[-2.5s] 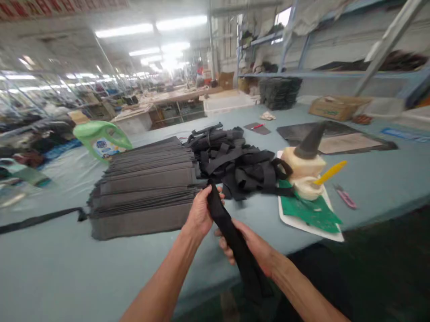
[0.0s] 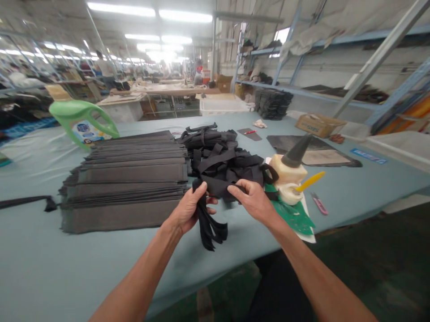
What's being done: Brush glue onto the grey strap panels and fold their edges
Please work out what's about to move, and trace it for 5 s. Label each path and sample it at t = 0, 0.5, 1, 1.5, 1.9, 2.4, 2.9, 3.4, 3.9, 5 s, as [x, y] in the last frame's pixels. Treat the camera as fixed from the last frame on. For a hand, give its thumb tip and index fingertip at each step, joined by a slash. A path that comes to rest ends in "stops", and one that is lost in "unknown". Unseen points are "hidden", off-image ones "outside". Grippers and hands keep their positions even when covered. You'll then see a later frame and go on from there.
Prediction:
small bunch of black fabric strips: [207, 224] [203, 220] [194, 217] [200, 211] [205, 213] [213, 234] [206, 224] [199, 205] [202, 207] [200, 211]
left hand: [210, 182]/[211, 185] [195, 193]/[203, 199] [191, 190]/[202, 191] [199, 182]/[203, 183] [194, 182]/[200, 186] [203, 216]/[209, 220] [206, 204]/[203, 205] [198, 191]/[197, 190] [201, 193]/[202, 194] [196, 197]/[199, 199]
right hand: [227, 186]/[234, 197] [227, 130]/[241, 142] [224, 148]/[230, 140] [208, 198]/[202, 188] [208, 210]/[210, 217] [213, 224]/[216, 232] [220, 194]/[224, 204] [232, 140]/[239, 133] [206, 201]/[216, 210] [206, 210]/[215, 220]

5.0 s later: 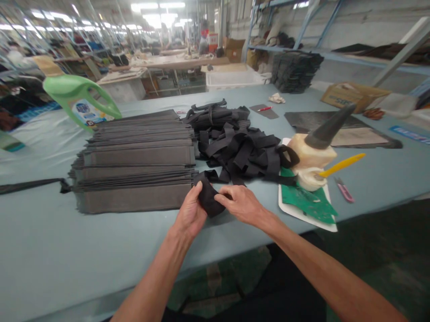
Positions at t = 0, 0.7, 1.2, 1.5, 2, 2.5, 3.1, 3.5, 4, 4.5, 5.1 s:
small bunch of black fabric strips: [209, 197] [200, 208] [207, 208] [215, 204] [215, 208] [208, 207] [216, 202] [217, 203] [211, 204] [213, 210] [215, 204]
black fabric strip: hidden hidden hidden hidden [229, 192] [254, 88] hidden hidden hidden hidden hidden
left hand: [205, 182]/[207, 184] [197, 193]/[197, 195] [205, 192]/[204, 194] [214, 190]/[214, 189] [215, 193]/[213, 193] [204, 194]/[205, 193] [213, 192]/[215, 190] [215, 193]/[215, 192] [208, 197]/[208, 195] [212, 196]/[211, 196] [212, 198]/[213, 198]
right hand: [216, 196]/[225, 206] [238, 107]/[251, 130] [255, 96]/[256, 113] [218, 196]/[224, 210] [222, 187]/[239, 196] [269, 54]/[269, 84] [220, 199]/[227, 207] [219, 183]/[240, 194] [236, 135]/[238, 149] [249, 104]/[256, 115] [215, 196]/[231, 205]

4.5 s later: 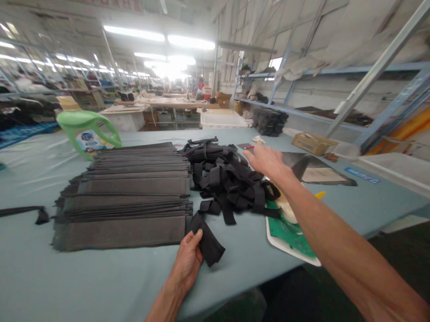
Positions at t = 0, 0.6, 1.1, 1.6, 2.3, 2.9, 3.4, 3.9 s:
small bunch of black fabric strips: [207, 241] [209, 235] [206, 235] [208, 240] [212, 249] [211, 243] [237, 229] [221, 212]
black fabric strip: hidden hidden hidden hidden [252, 181] [256, 156] hidden hidden
right hand: [239, 148]/[245, 155] [210, 226]/[225, 236] [239, 136]/[253, 154] [227, 172]/[235, 172] [245, 167]/[252, 180] [261, 136]/[261, 144] [242, 180]/[231, 196] [246, 162]/[248, 166]

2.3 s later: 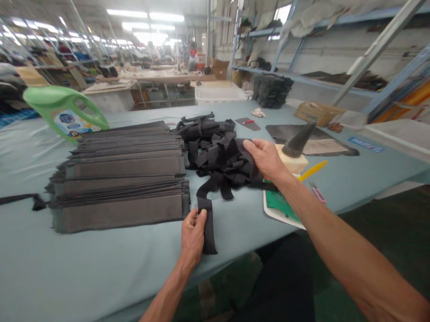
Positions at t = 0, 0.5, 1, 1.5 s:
small bunch of black fabric strips: [207, 225] [205, 220] [230, 206] [216, 191]
black fabric strip: [246, 157] [251, 129] hidden hidden
left hand: [208, 209]/[208, 212] [209, 200]/[208, 206] [241, 186]/[234, 188] [220, 187]/[217, 184]
right hand: [238, 141]/[246, 156] [256, 105]/[257, 115] [235, 156]/[224, 174] [240, 138]/[243, 142]

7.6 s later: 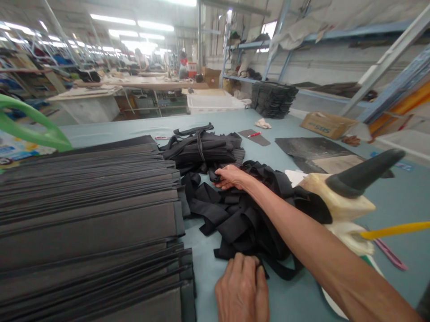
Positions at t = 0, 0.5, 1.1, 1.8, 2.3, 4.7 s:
long bundle of black fabric strips: [214, 175] [218, 176] [218, 180] [226, 173] [222, 176] [226, 184]
left hand: [250, 269]/[259, 268] [252, 265]/[258, 265] [253, 266]/[259, 261] [251, 266]/[260, 269] [252, 265]/[259, 268] [219, 169]/[211, 168]
right hand: [209, 175]/[210, 178] [211, 178]/[211, 179] [215, 185]/[213, 178] [231, 178]/[233, 162] [228, 186]/[230, 172] [240, 191]/[241, 188]

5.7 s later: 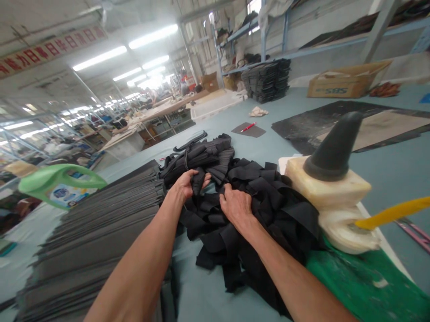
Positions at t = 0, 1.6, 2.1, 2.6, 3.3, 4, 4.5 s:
long bundle of black fabric strips: [200, 182] [209, 180] [210, 173] [213, 175] [225, 235] outside outside

